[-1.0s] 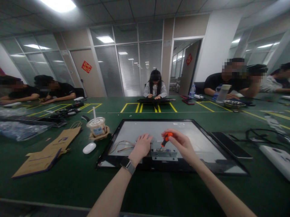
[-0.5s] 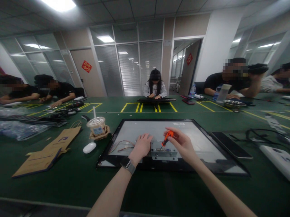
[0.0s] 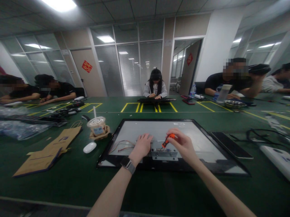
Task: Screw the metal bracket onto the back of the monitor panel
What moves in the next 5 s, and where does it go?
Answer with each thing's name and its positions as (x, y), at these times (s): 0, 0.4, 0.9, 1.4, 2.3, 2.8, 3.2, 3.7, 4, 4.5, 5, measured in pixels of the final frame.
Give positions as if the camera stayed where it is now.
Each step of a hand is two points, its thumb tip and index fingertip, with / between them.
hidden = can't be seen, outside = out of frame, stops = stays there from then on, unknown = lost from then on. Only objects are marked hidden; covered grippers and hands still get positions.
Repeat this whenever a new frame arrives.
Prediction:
right hand: (168, 138)/(166, 135) (170, 136)/(166, 130) (168, 138)/(165, 133) (167, 139)/(164, 132) (169, 138)/(167, 134) (166, 138)/(165, 133) stops

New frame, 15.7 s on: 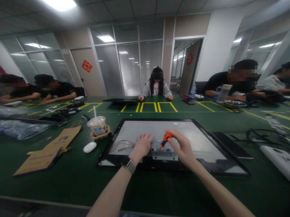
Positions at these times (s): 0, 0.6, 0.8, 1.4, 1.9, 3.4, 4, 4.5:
orange and black screwdriver: (164, 141) (164, 142) (164, 142) (164, 142) (164, 141) (165, 139) (166, 138) (170, 137)

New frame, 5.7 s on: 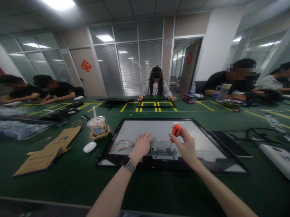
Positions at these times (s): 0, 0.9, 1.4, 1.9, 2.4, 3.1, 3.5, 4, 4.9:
right hand: (170, 133)/(173, 129) (170, 134)/(173, 130) (170, 134)/(173, 130) (170, 134)/(172, 130) (170, 134)/(172, 129) (174, 129)/(178, 126) (170, 132)/(173, 129) stops

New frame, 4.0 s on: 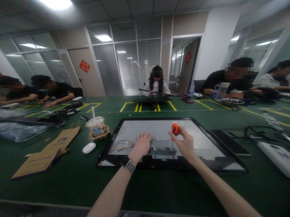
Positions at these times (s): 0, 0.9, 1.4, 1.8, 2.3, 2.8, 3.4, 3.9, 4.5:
right hand: (170, 131)/(172, 128) (169, 132)/(173, 129) (167, 134)/(169, 127) (175, 129)/(174, 126) (179, 127)/(178, 129) stops

